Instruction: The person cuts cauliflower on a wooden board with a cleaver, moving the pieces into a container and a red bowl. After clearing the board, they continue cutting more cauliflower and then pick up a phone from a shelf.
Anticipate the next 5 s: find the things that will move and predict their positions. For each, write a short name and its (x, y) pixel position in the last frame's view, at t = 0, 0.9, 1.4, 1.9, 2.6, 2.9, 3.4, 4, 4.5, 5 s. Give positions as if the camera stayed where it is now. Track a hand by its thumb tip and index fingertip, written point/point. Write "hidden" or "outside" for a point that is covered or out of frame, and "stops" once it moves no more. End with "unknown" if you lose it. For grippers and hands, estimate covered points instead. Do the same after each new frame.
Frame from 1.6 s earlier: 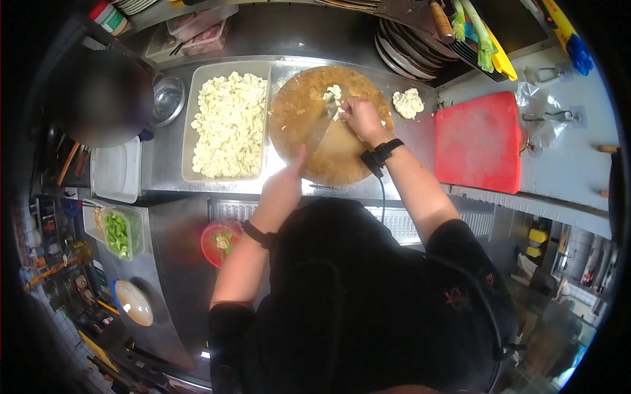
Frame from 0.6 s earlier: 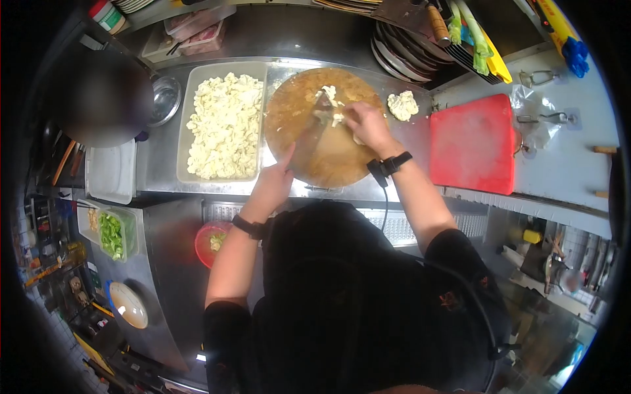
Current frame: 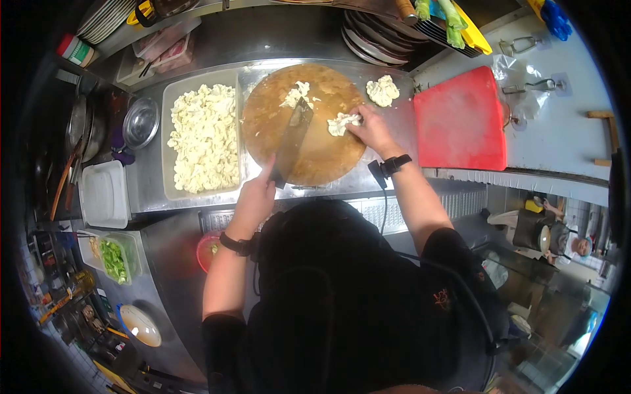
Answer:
steel cleaver: (293, 138) (305, 141) (311, 133) (306, 137) (308, 137) (313, 137) (313, 134) (319, 145) (314, 135) (325, 147)
cauliflower chunk: (342, 123) (334, 111) (335, 111) (335, 114) (338, 118) (338, 119) (337, 119) (341, 122) stops
left hand: (272, 186)/(272, 155) (281, 187)/(283, 157) (290, 173)/(294, 143) (287, 181)/(285, 149) (283, 183)/(286, 152) (289, 182)/(294, 150) (295, 170)/(300, 140) (292, 191)/(299, 160) (294, 177)/(297, 146) (286, 197)/(304, 167)
right hand: (349, 130)/(351, 116) (337, 116)/(341, 107) (338, 117)/(343, 108) (340, 122)/(341, 111) (340, 122)/(342, 111) (340, 122)/(341, 111) (338, 124)/(341, 112) (342, 126)/(345, 119) (342, 130)/(345, 118) (344, 130)/(349, 121)

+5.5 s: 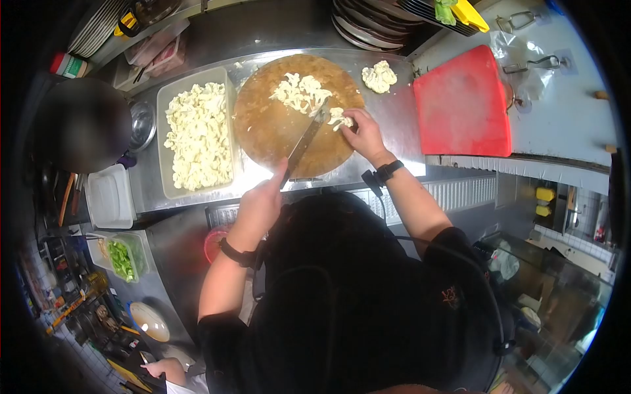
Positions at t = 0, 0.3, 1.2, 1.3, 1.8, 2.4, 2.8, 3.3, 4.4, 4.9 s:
steel cleaver: (308, 139) (313, 136) (317, 131) (312, 130) (317, 135) (291, 103) (269, 112) (297, 101) (176, 158) (229, 113)
pile of chopped cauliflower: (301, 94) (301, 94) (301, 94) (301, 94) (301, 94) (313, 97) (307, 95) (306, 87) (178, 140) hidden
left hand: (275, 192)/(283, 160) (279, 190)/(291, 159) (281, 179)/(295, 149) (285, 171)/(293, 141) (282, 188)/(290, 158) (270, 152)/(277, 121) (267, 154)/(253, 133) (299, 139)/(283, 118) (195, 200)/(172, 185) (227, 175)/(212, 148)
right hand: (343, 126)/(345, 116) (339, 117)/(340, 110) (338, 117)/(341, 113) (337, 121)/(340, 115) (349, 125)/(349, 116) (313, 125)/(315, 80) (303, 123)/(297, 82) (296, 101)/(304, 73) (177, 164)/(167, 130) (324, 79)/(325, 52)

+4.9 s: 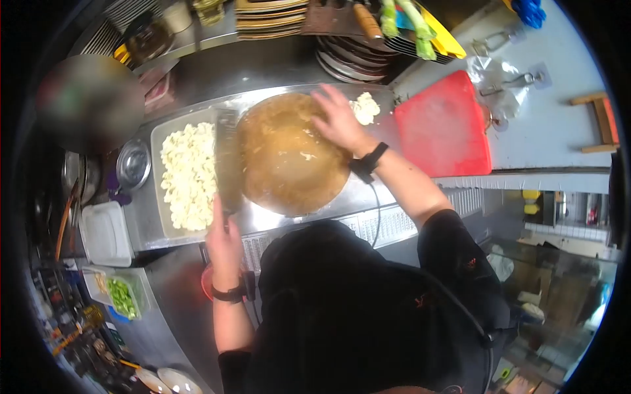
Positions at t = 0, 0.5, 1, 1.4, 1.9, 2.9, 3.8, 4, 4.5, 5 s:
steel cleaver: (228, 158) (302, 144) (248, 139) (260, 156) (260, 158) (258, 159) (256, 160) (256, 158) (256, 159) (258, 165)
large cauliflower chunk: (365, 108) (360, 106) (361, 110) (360, 106) (324, 106) (307, 137) (298, 136) (292, 134) (299, 132) (283, 128)
left hand: (230, 218)/(214, 193) (281, 183)/(278, 157) (246, 190)/(239, 159) (262, 205)/(250, 176) (257, 206)/(246, 176) (258, 203)/(246, 175) (256, 203)/(245, 176) (256, 203)/(245, 175) (257, 203)/(245, 175) (258, 211)/(246, 182)
right hand: (314, 120)/(314, 93) (359, 116)/(359, 102) (354, 117)/(354, 106) (363, 102)/(366, 97) (337, 108)/(336, 103) (311, 145)/(312, 129) (297, 144)/(300, 124) (298, 147)/(295, 121) (306, 133)/(300, 117) (282, 133)/(291, 125)

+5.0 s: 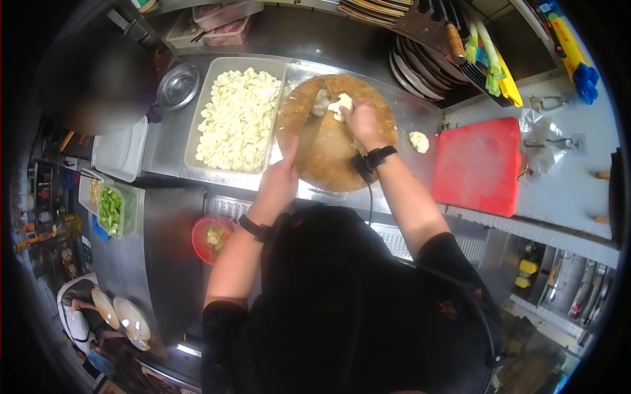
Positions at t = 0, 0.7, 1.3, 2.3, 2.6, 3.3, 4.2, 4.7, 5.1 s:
steel cleaver: (312, 126) (299, 101) (327, 131) (325, 129) (330, 133) stops
large cauliflower chunk: (341, 106) (344, 102) (352, 108) (352, 114) (351, 115) (356, 119) stops
left hand: (293, 170)/(294, 137) (278, 150)/(290, 119) (297, 181)/(307, 153) (303, 178)/(305, 147) (305, 182)/(311, 150) (302, 182)/(307, 151) (309, 174)/(311, 142) (307, 181)/(315, 149) (311, 172)/(314, 140)
right hand: (340, 109)/(350, 106) (343, 112)/(354, 98) (355, 117)/(362, 111) (358, 123)/(360, 113) (357, 124)/(359, 114) (362, 128)/(359, 114) (364, 128)/(364, 119) (363, 129)/(367, 122) (360, 128)/(362, 118)

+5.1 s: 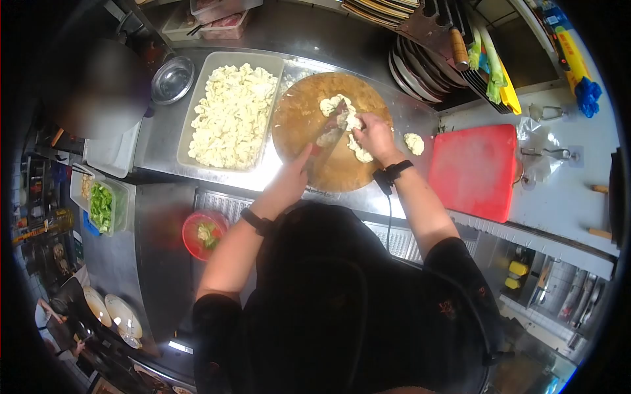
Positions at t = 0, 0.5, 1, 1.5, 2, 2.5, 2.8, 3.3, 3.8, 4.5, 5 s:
steel cleaver: (328, 135) (329, 138) (335, 136) (328, 142) (322, 140) (327, 147) (328, 147) (322, 141) (342, 153) (343, 157) (348, 156)
broken cauliflower florets: (360, 150) (360, 150) (360, 150) (361, 145) (350, 134) (346, 133) (348, 134) (350, 139) (369, 147) stops
left hand: (306, 172)/(310, 141) (288, 187)/(301, 157) (293, 184)/(313, 154) (289, 186)/(300, 156) (286, 185)/(297, 158) (289, 190)/(303, 163) (293, 188)/(306, 159) (294, 184)/(300, 153) (295, 194)/(312, 168) (299, 194)/(317, 169) (300, 196)/(323, 172)
right hand: (357, 128)/(359, 119) (351, 133)/(357, 126) (352, 134)/(356, 125) (368, 143)/(378, 136) (352, 133)/(350, 124) (349, 131)/(353, 126) (350, 132)/(355, 131) (356, 132)/(358, 128) (368, 152)/(376, 145) stops

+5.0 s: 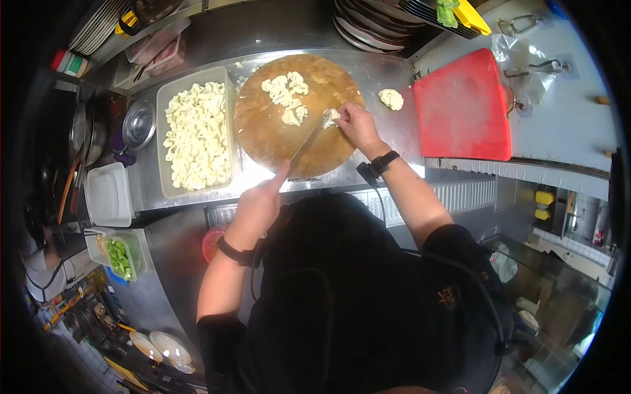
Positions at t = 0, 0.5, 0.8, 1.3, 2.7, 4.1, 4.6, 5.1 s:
steel cleaver: (309, 139) (299, 132) (304, 139) (297, 131) (293, 106) (167, 140) (171, 190) (193, 150)
left hand: (275, 193)/(288, 163) (269, 188)/(274, 158) (273, 193)/(284, 164) (279, 177)/(278, 148) (294, 144)/(278, 122) (166, 188)/(163, 164) (155, 242)/(156, 218) (194, 202)/(184, 191)
right hand: (337, 120)/(341, 114) (332, 120)/(331, 113) (327, 115)/(327, 110) (332, 127)/(335, 120) (287, 105)/(293, 76) (273, 106)/(264, 80) (387, 148)/(397, 128) (391, 110)/(400, 93)

